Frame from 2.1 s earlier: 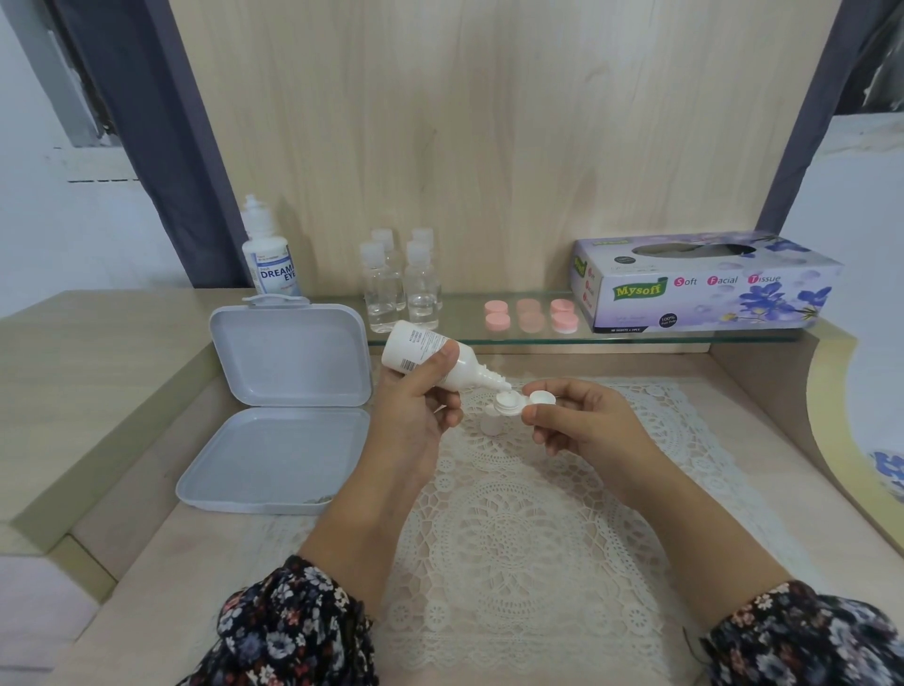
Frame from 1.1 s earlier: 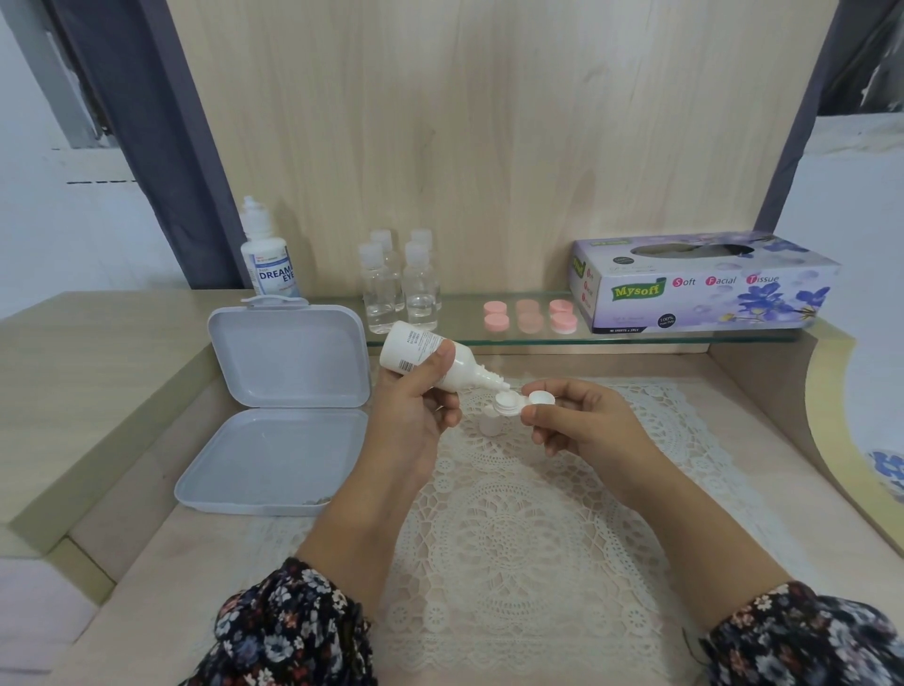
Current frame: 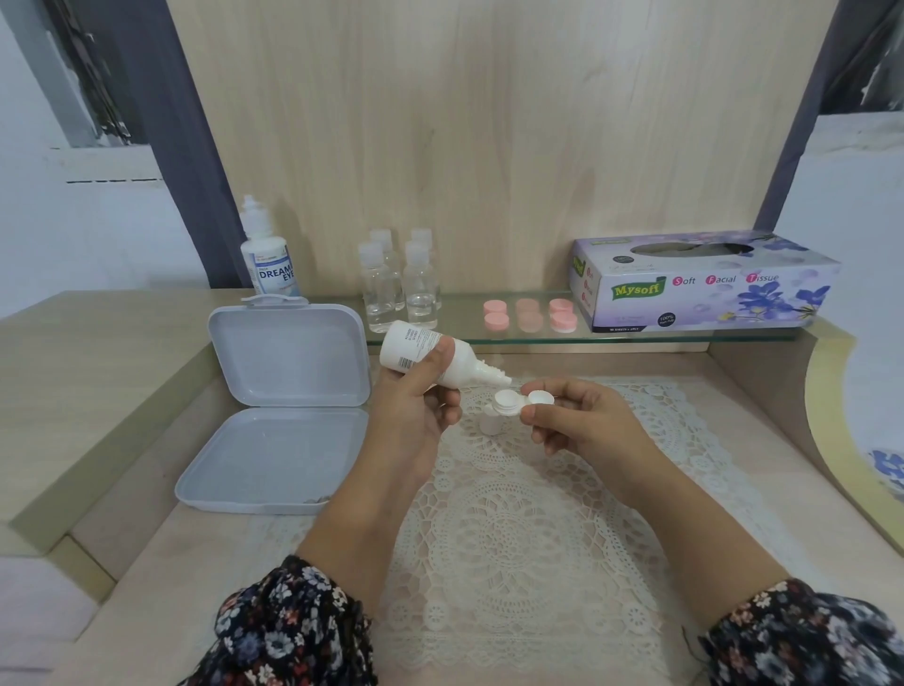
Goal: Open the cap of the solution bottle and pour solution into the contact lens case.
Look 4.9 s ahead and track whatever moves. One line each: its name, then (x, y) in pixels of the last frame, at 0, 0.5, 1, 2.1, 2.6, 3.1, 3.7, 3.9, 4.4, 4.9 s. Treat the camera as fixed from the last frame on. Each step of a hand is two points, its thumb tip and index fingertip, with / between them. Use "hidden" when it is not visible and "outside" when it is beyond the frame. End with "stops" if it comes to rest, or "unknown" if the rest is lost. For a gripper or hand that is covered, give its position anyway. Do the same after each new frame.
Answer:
white solution bottle: (436, 356) (456, 360) stops
left hand: (454, 343)/(445, 344) (478, 351)/(477, 357) (482, 356)/(481, 359) (485, 358)/(479, 359) (493, 360)/(482, 361) (485, 363)/(482, 362) (493, 358)/(481, 360) (485, 360)/(482, 359) stops

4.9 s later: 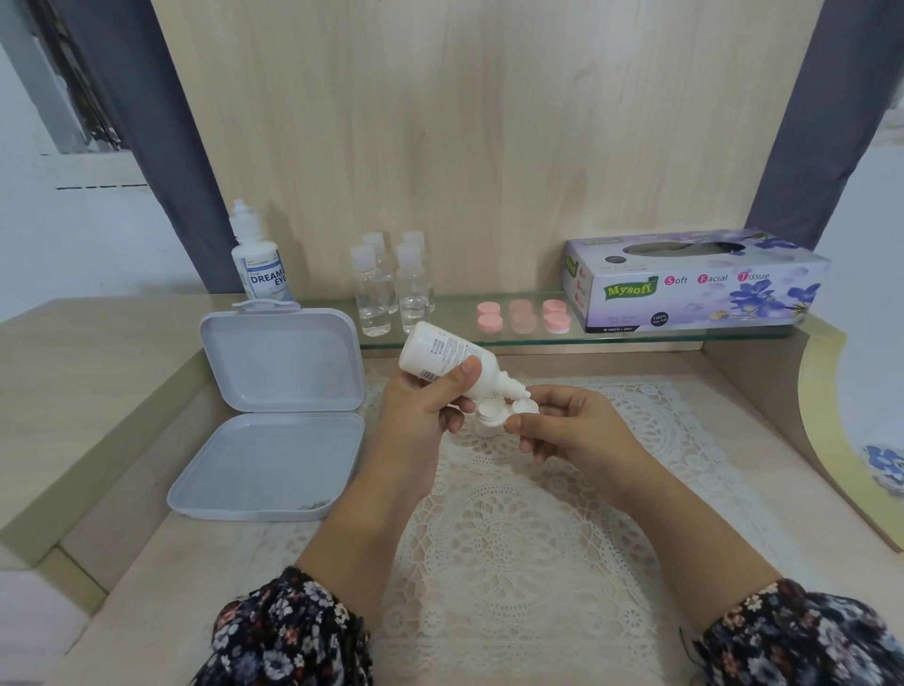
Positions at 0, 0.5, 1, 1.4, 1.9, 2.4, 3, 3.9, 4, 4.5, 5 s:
white solution bottle: (455, 362) (453, 363) (454, 363) (453, 363) (453, 364) (428, 362) (428, 378) (427, 384) stops
white bottle cap: hidden hidden hidden hidden hidden hidden (485, 421) (485, 421) (485, 421) (485, 421) (499, 408)
white contact lens case: (508, 410) (509, 411) (510, 412) (508, 411) (508, 411) (507, 418) (516, 416) (508, 458) stops
left hand: (476, 363)/(475, 362) (483, 361)/(472, 362) (482, 363)/(474, 363) (474, 362)/(473, 362) (473, 361)/(474, 362) (430, 342)/(446, 351) (435, 354)/(441, 369) (437, 359)/(438, 378) stops
right hand: (507, 428)/(502, 405) (508, 426)/(503, 403) (507, 427)/(503, 404) (508, 427)/(502, 404) (507, 427)/(503, 404) (508, 431)/(505, 410) (522, 419)/(521, 405) (512, 464)/(516, 447) (511, 475)/(517, 453) (499, 434)/(484, 405) (497, 427)/(480, 411)

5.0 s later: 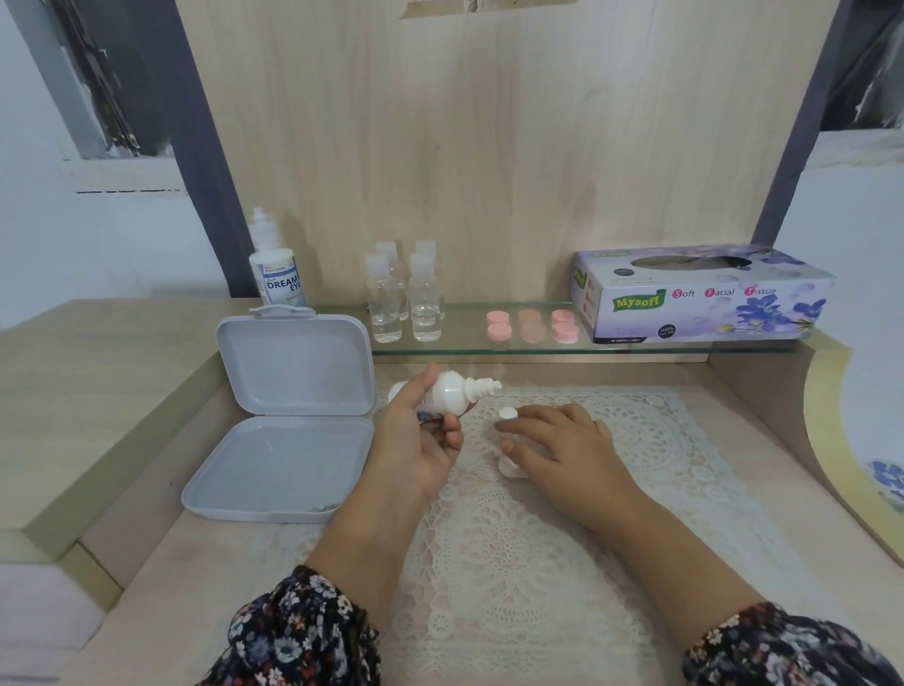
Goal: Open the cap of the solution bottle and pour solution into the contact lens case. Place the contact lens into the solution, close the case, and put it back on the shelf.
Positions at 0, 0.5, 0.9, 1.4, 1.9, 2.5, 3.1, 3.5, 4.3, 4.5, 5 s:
white solution bottle: (438, 395) (456, 402) (454, 401) (465, 399) (457, 396) (487, 387) (498, 414) (444, 401) stops
white bottle cap: (507, 416) (550, 384) (525, 401) (530, 402) (517, 396) (551, 378) (510, 350) (441, 351) stops
white contact lens case: (511, 467) (511, 467) (511, 467) (511, 467) (511, 467) (511, 467) (511, 467) (511, 467) (538, 466) (545, 465) (551, 465)
pale pink lens case lid: (537, 424) (537, 424) (537, 424) (537, 424) (537, 424) (537, 424) (537, 424) (537, 424) (537, 424) (537, 424) (515, 430)
left hand: (443, 368)/(451, 388) (465, 377)/(470, 397) (465, 376)/(469, 395) (480, 376)/(484, 391) (470, 374)/(473, 388) (480, 370)/(481, 381) (518, 426)/(502, 391) (475, 402)/(442, 370) (462, 380)/(458, 373) (503, 421)/(535, 402) (504, 433)/(519, 402)
right hand: (505, 434)/(488, 418) (546, 389)/(563, 364) (520, 418)/(520, 387) (519, 403)/(516, 388) (527, 407)/(525, 390) (560, 378)/(549, 382) (573, 371)/(553, 370) (531, 449)/(538, 438) (542, 476)/(543, 464) stops

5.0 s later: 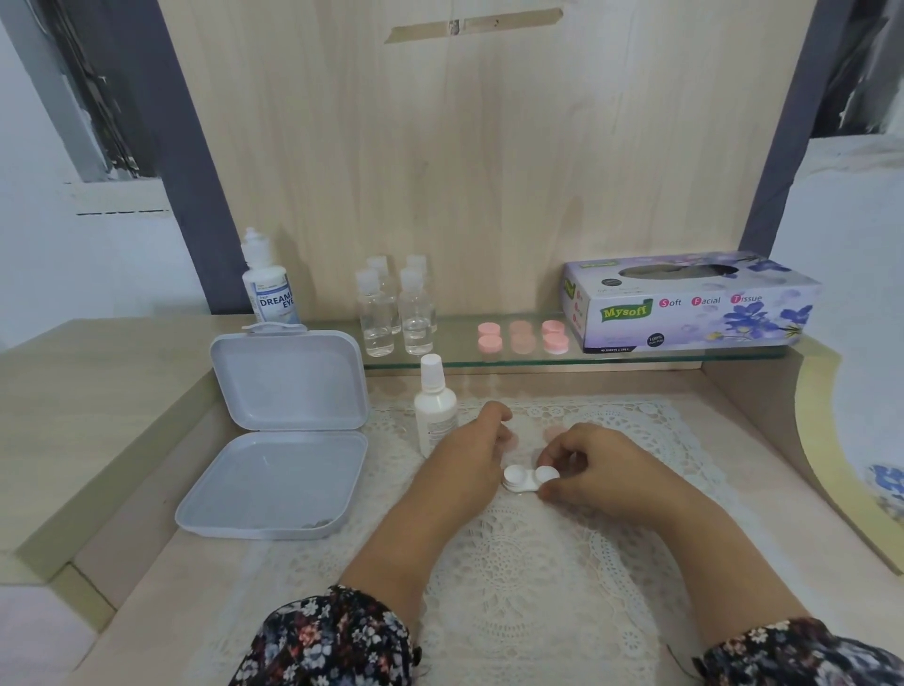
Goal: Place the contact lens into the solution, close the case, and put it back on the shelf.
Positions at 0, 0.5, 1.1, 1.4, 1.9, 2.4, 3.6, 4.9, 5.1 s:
pale pink lens case lid: (507, 441) (500, 451) (513, 469) stops
left hand: (496, 444)/(511, 414) (505, 442)/(516, 419) (522, 461)/(528, 438) (533, 480)/(531, 442) (539, 483)/(531, 437) (542, 484)/(532, 433) (517, 469)/(532, 438) (541, 482)/(526, 439) (524, 480)/(528, 442)

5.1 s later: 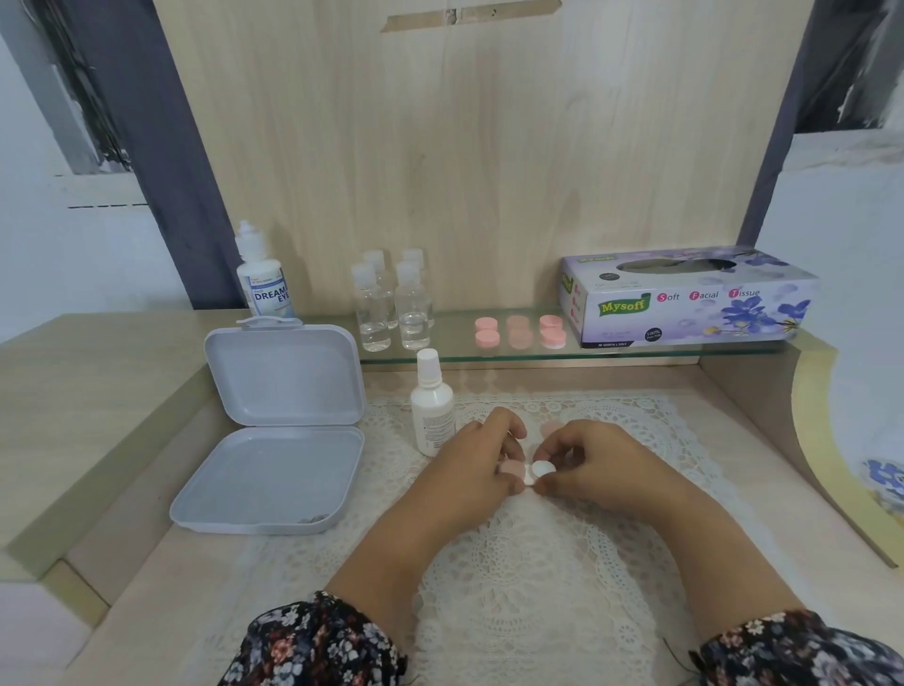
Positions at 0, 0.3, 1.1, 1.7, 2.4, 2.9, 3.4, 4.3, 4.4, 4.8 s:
pale pink lens case lid: (549, 427) (549, 430) (549, 437) (536, 467) stops
right hand: (531, 484)/(534, 471) (547, 451)/(545, 441) (542, 448)/(537, 425) (536, 471)/(521, 444) (537, 476)/(519, 417) (530, 481)/(519, 416) (536, 480)/(520, 417) (529, 491)/(518, 403) (541, 485)/(524, 402) (520, 490)/(517, 402)

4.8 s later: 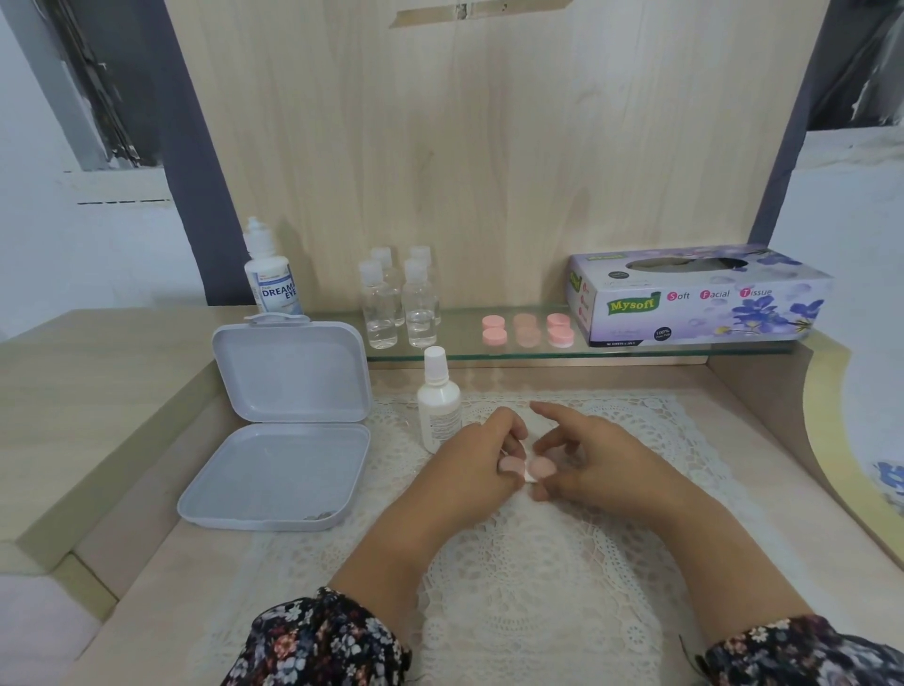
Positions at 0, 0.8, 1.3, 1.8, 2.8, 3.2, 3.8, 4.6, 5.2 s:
white contact lens case: (528, 474) (530, 474) (529, 475) (529, 475) (529, 469) (505, 400) (463, 326) (462, 339) (462, 339)
pale pink lens case lid: (513, 464) (514, 465) (513, 465) (514, 466) (514, 455) (495, 384) (461, 313) (461, 323) (461, 323)
pale pink lens case lid: (541, 467) (543, 469) (543, 468) (543, 468) (546, 465) (519, 401) (467, 323) (461, 335) (461, 335)
left hand: (514, 464)/(528, 438) (519, 470)/(528, 438) (516, 466)/(527, 438) (519, 470)/(528, 437) (480, 484)/(485, 472) (474, 488)/(470, 487) stops
right hand: (527, 489)/(524, 401) (543, 484)/(534, 397) (542, 492)/(532, 395) (537, 490)/(529, 395) (540, 478)/(544, 470) (508, 419)/(525, 407) (451, 325)/(475, 316) (477, 327)/(498, 306) (494, 323)/(509, 321)

